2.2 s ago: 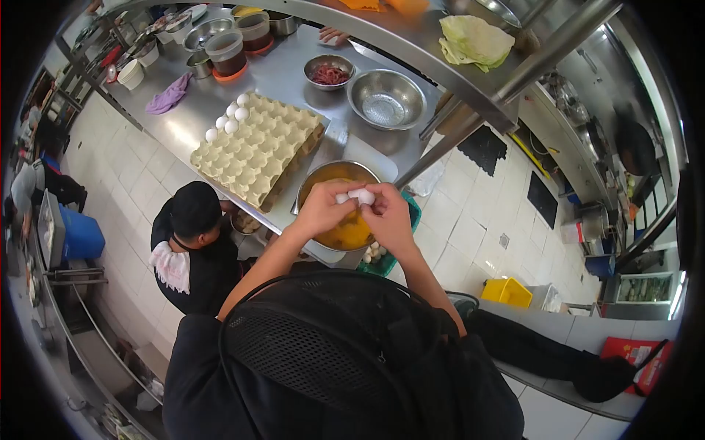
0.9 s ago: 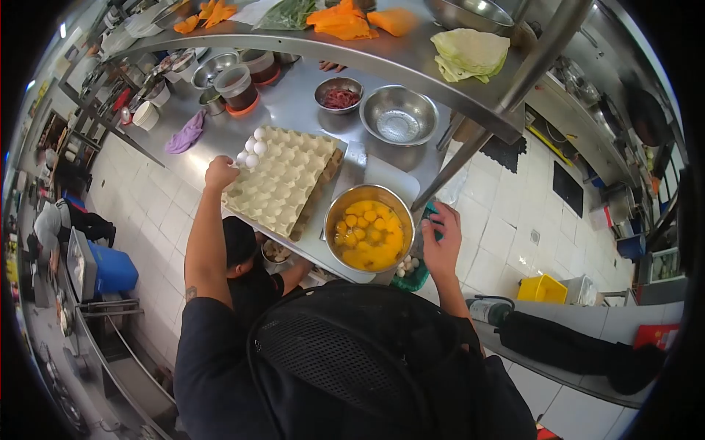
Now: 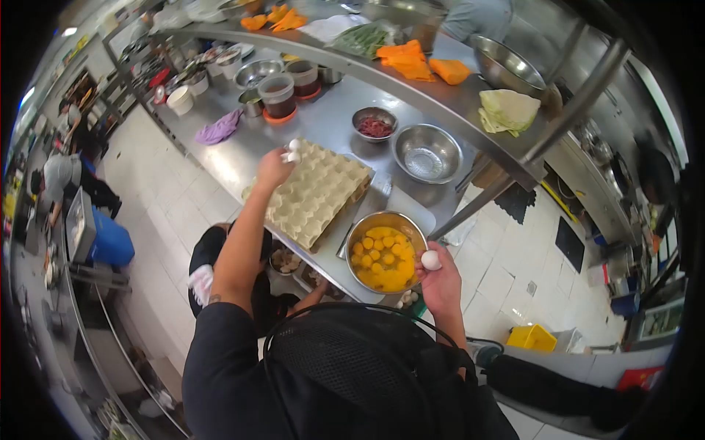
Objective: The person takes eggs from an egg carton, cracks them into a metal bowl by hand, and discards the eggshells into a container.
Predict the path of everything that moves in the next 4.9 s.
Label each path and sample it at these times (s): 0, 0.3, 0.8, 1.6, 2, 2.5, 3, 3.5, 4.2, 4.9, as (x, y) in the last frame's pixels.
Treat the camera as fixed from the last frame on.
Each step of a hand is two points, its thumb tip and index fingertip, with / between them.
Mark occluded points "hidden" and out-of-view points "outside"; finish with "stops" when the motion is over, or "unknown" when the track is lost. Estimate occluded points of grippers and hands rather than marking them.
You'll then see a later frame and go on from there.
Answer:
white egg: hidden hidden hidden hidden hidden (389, 283) (376, 253) (384, 256) (373, 250) (375, 240)
white egg: (431, 260) (431, 274) (488, 339) (503, 411) (513, 365) (467, 279) (388, 231) (417, 239) (395, 244) (397, 240)
white egg: (290, 157) (289, 155) hidden hidden (477, 329) (399, 260) (390, 245) (396, 247) (376, 235) (376, 224)
left hand: (300, 164)/(293, 149) (296, 175)/(287, 160) (389, 216)/(393, 187) (464, 315)/(469, 301) (482, 331)/(491, 321) (405, 273)/(408, 247) (390, 256)/(395, 231) (398, 254)/(397, 230) (392, 248)/(391, 229) (386, 240)/(392, 227)
right hand: (442, 248)/(432, 242) (437, 265)/(431, 259) (491, 321)/(485, 316) (505, 398)/(501, 392) (506, 358)/(513, 352) (455, 281)/(467, 258) (400, 240)/(409, 223) (419, 244)/(428, 226) (399, 240)/(396, 235) (400, 248)/(399, 231)

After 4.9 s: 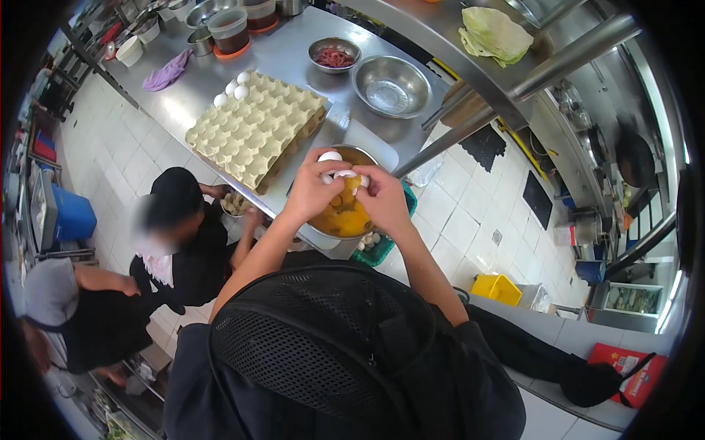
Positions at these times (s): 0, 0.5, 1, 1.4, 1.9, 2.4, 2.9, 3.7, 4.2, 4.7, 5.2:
white egg: (327, 178) (344, 187) (365, 224) (347, 187) (338, 185) (334, 188) (354, 191) hidden hidden (181, 119) (332, 189)
white egg: (352, 177) (414, 184) hidden hidden hidden hidden hidden hidden hidden hidden hidden
white egg: (329, 159) (348, 164) (393, 201) (420, 176) (373, 178) (357, 185) (373, 187) hidden hidden hidden hidden
white egg: (220, 100) (220, 100) (220, 100) (220, 100) (220, 100) (220, 100) (220, 100) (220, 100) (212, 98) (187, 102) (357, 192)
white egg: (241, 92) (241, 92) (241, 92) (241, 92) (241, 92) (241, 92) (241, 92) (241, 92) (240, 94) (304, 120) (423, 207)
left hand: (340, 178)/(347, 163) (370, 188)/(370, 158) (387, 209)/(398, 181) (355, 195)/(353, 170) (357, 191)/(355, 165) (353, 188)/(356, 172) (370, 192)/(371, 159) (219, 98)/(210, 89) (210, 97)/(208, 101) (183, 103)/(192, 94) (349, 201)/(363, 179)
right hand: (357, 187)/(356, 168) (406, 191)/(411, 172) (404, 186)/(392, 171) (398, 188)/(414, 159) (387, 167)/(374, 158) (359, 193)/(359, 176) (377, 195)/(376, 173) (309, 124)/(310, 115) (235, 100)/(237, 85) (292, 124)/(304, 101) (388, 194)/(418, 173)

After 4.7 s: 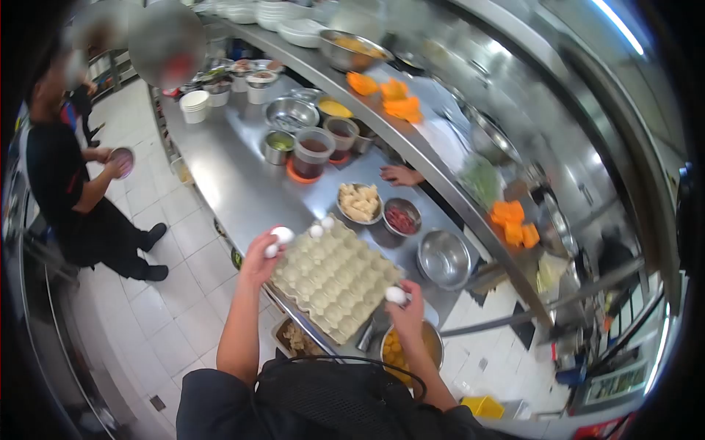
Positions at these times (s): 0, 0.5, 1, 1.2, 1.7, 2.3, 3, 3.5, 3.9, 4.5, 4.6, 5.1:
white egg: (271, 251) (417, 356) (413, 348) (414, 348) (410, 345) (424, 347) (382, 335) (264, 341) (240, 345) (402, 345) (416, 352) (416, 351)
white egg: (281, 235) (434, 359) (426, 339) (424, 338) (415, 332) (436, 329) (393, 321) (273, 321) (242, 323) (417, 342) (429, 350) (427, 339)
white egg: (395, 295) (482, 371) (437, 350) (426, 349) (419, 345) (438, 346) hidden hidden hidden hidden hidden hidden
white egg: (316, 230) (316, 230) (316, 230) (316, 230) (316, 230) (316, 230) (316, 230) (315, 231) (314, 231) (468, 339) (471, 361) (433, 353)
left hand: (280, 237)/(285, 226) (429, 366)/(437, 349) (428, 349)/(430, 327) (428, 352)/(433, 336) (418, 347)/(424, 338) (431, 349)/(444, 339) (397, 331)/(399, 307) (264, 326)/(270, 301) (239, 329)/(237, 305) (417, 351)/(423, 329) (428, 360)/(436, 340) (432, 354)/(436, 333)
right hand: (389, 299)/(402, 282) (466, 366)/(484, 353) (454, 345)/(444, 343) (445, 344)/(435, 344) (423, 350)/(427, 341) (445, 354)/(451, 343) (457, 347)/(469, 337) (321, 243)/(313, 233) (320, 235)/(309, 226) (458, 344)/(475, 331) (462, 361)/(481, 349) (450, 350)/(443, 349)

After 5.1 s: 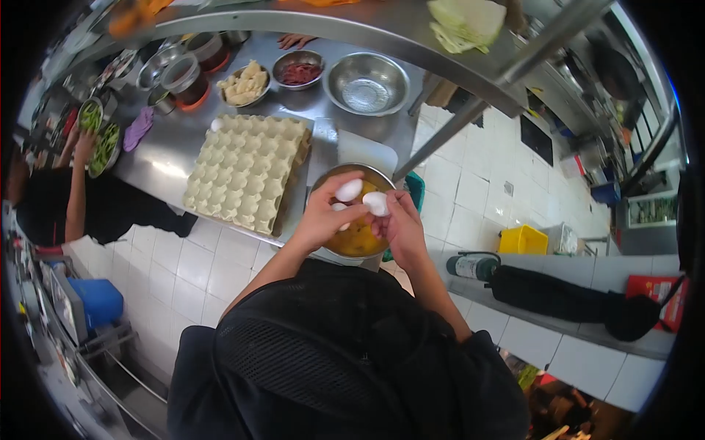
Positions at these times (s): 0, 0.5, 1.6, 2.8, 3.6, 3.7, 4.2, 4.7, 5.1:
white egg: (349, 189) (332, 188) (348, 185) (364, 201) (359, 203) (359, 201) hidden hidden hidden
white egg: (376, 203) (356, 197) hidden hidden hidden hidden hidden hidden hidden
white egg: (217, 124) (217, 124) (217, 124) (217, 124) (217, 124) (217, 124) (216, 119) (215, 113) (356, 209)
left hand: (364, 208)/(362, 176) (352, 203)/(351, 190) (358, 204)/(363, 175) (362, 210)/(363, 184) (350, 203)/(358, 177) (353, 201)/(359, 168) (227, 114)/(218, 101) (223, 110)/(222, 105) (354, 198)/(357, 186)
right hand: (393, 192)/(384, 195) (357, 207)/(354, 192) (431, 197)/(438, 179) (373, 195)/(371, 187) (369, 210)/(360, 192) (364, 208)/(357, 188) (429, 191)/(449, 175) (425, 209)/(440, 191) (362, 217)/(357, 187)

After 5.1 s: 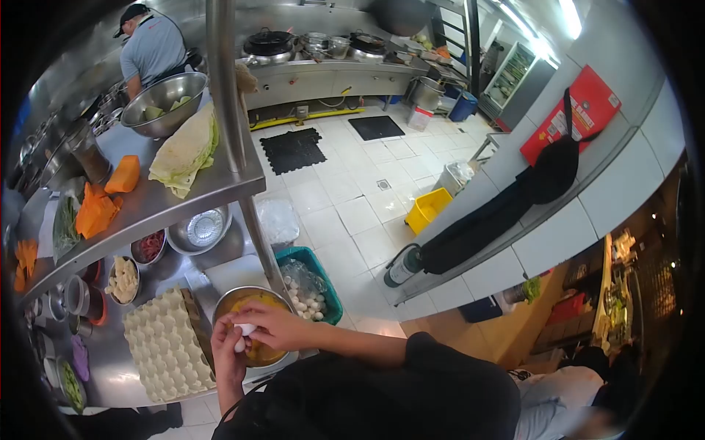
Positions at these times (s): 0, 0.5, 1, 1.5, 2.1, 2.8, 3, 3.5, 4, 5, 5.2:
white egg: (239, 344) (238, 336) (236, 329) (235, 330) (228, 325) (257, 335) (270, 328) (287, 320) (250, 321) hidden hidden
white egg: (246, 329) (247, 313) (246, 315) (250, 317) (276, 280) hidden hidden hidden hidden hidden hidden
left hand: (236, 324)/(235, 312) (258, 326)/(250, 308) (250, 321)/(239, 299) (245, 324)/(242, 306) (240, 321)/(224, 290) (236, 319)/(236, 297) (226, 320)/(220, 300) (218, 319)/(207, 301) (249, 329)/(245, 310) (211, 370)/(196, 362) (198, 374)/(185, 366)
right hand: (250, 333)/(229, 318) (255, 323)/(243, 299) (249, 309)/(244, 297) (255, 322)/(245, 306) (273, 294)/(269, 271) (262, 344)/(246, 328) (280, 338)/(262, 322) (294, 333)/(274, 319) (248, 313)/(244, 309) (301, 286)/(297, 255) (295, 283)/(293, 254)

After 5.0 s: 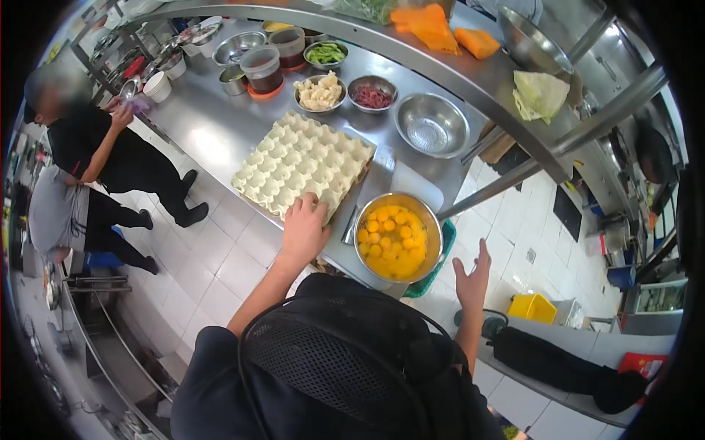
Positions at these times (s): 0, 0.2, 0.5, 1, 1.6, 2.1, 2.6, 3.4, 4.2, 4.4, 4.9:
pale green egg tray: (303, 167) (300, 164) (244, 136) (227, 139) (231, 145) stops
brown tray full of eggs: (344, 206) (344, 206) (344, 206) (261, 151) (294, 170) (236, 138) (189, 112) (177, 118) (179, 115) (157, 111) (140, 115)
left hand: (326, 225)/(324, 207) (315, 216)/(314, 199) (254, 184)/(252, 165) (231, 168)/(229, 157) (277, 151)/(262, 156) (248, 127)/(242, 143) (201, 111)/(198, 122) (196, 122)/(197, 127) (172, 142)/(176, 144) (188, 165)/(194, 169) (179, 145)/(180, 147)
right hand: (460, 257)/(485, 236) (462, 250)/(484, 232) (461, 229)/(480, 213) (311, 231)/(322, 206) (318, 212)/(341, 200) (298, 202)/(315, 188) (219, 170)/(237, 158) (257, 128)/(268, 134) (261, 114)/(273, 114) (249, 94)/(263, 86) (231, 91)/(247, 95)

